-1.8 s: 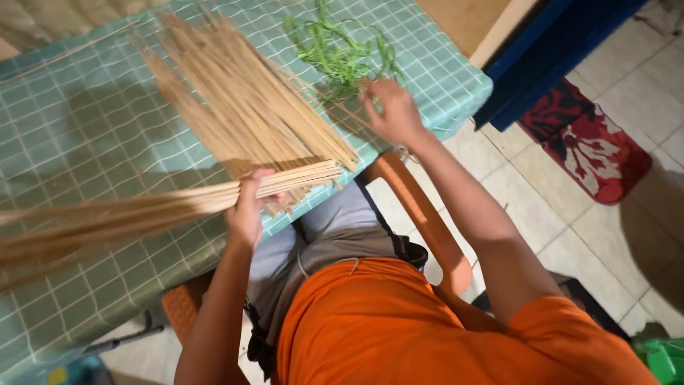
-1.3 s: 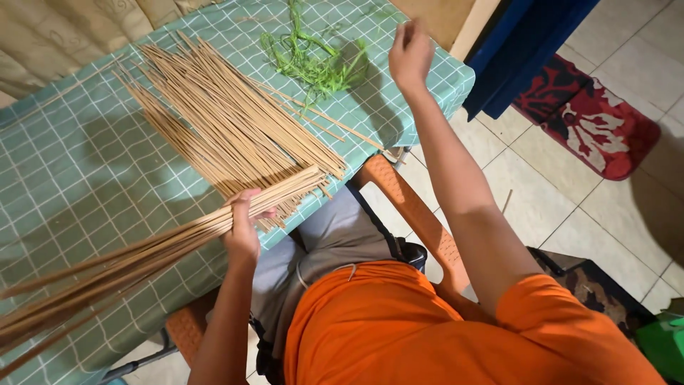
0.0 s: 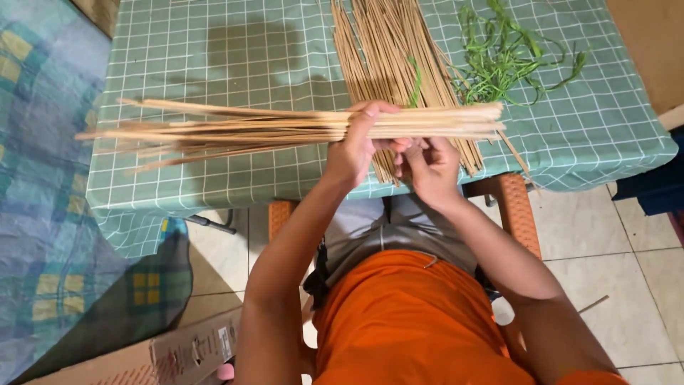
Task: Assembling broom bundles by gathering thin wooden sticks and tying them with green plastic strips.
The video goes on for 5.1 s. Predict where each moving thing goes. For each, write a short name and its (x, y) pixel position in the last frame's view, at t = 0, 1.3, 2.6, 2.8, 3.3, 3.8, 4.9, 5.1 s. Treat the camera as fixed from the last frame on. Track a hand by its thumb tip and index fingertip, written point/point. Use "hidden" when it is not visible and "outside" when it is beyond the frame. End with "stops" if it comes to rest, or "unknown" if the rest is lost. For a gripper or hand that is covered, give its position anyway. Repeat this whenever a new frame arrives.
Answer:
bundle of thin wooden sticks: (294, 127) (282, 121) (261, 122) (236, 106) (248, 92) (254, 115) (294, 128) (260, 128)
green plastic strip: (415, 94) (399, 119) (384, 150) (364, 111) (394, 129) (390, 125) (390, 145) (384, 141)
left hand: (371, 108)/(394, 107) (371, 115)/(384, 124) (343, 127)/(362, 134) (317, 86)/(338, 88) (358, 103)/(373, 107) (351, 109)/(365, 109) (352, 125)/(366, 129) (351, 125)/(364, 126)
right hand: (407, 139)/(402, 144) (456, 57)/(413, 63) (407, 85)/(408, 93) (381, 176)/(383, 179) (401, 169)/(405, 175) (414, 148)/(402, 150) (420, 158)/(419, 165) (406, 163)/(402, 166)

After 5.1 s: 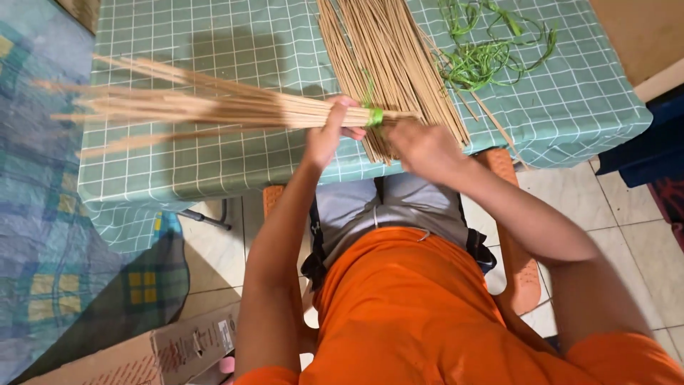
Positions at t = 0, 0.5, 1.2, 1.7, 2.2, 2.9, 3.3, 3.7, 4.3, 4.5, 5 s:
bundle of thin wooden sticks: (251, 107) (249, 91) (252, 98) (249, 112) (235, 113) (232, 131) (233, 113) (241, 82) (304, 72) (312, 69) (359, 67)
green plastic strip: (374, 115) (374, 136) (374, 122) (371, 115) (370, 121) (368, 117) (367, 125) (356, 132) (357, 150) (367, 149) (381, 138)
left hand: (341, 100)/(354, 103) (371, 125)/(366, 113) (371, 119)/(370, 109) (368, 111)/(364, 102) (377, 124)/(367, 115) (377, 118)/(374, 124) (369, 119)/(365, 126) (344, 100)/(338, 107) (363, 113)/(360, 118) (361, 123)/(361, 119) (346, 98)/(351, 87)
right hand: (396, 136)/(393, 140) (373, 130)/(368, 126) (378, 120)/(394, 103) (374, 119)/(381, 109) (373, 117)/(386, 97) (380, 114)/(380, 112) (373, 131)/(377, 127) (374, 136)/(380, 142) (360, 164)/(370, 150) (344, 160)/(360, 131) (366, 137)/(377, 107)

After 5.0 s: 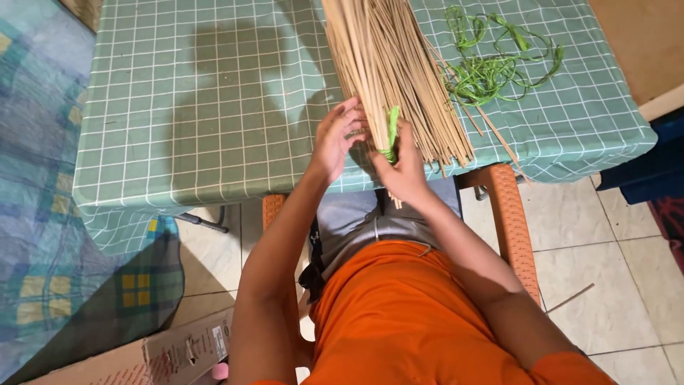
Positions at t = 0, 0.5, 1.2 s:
bundle of thin wooden sticks: (369, 80) (310, 79) (310, 78)
green plastic strip: (388, 152) (313, 150) (318, 157)
left hand: (354, 111)/(358, 99) (317, 98)/(305, 88) (311, 116)/(291, 92)
right hand: (372, 151)/(385, 121) (357, 143)/(349, 134) (390, 126)/(389, 111)

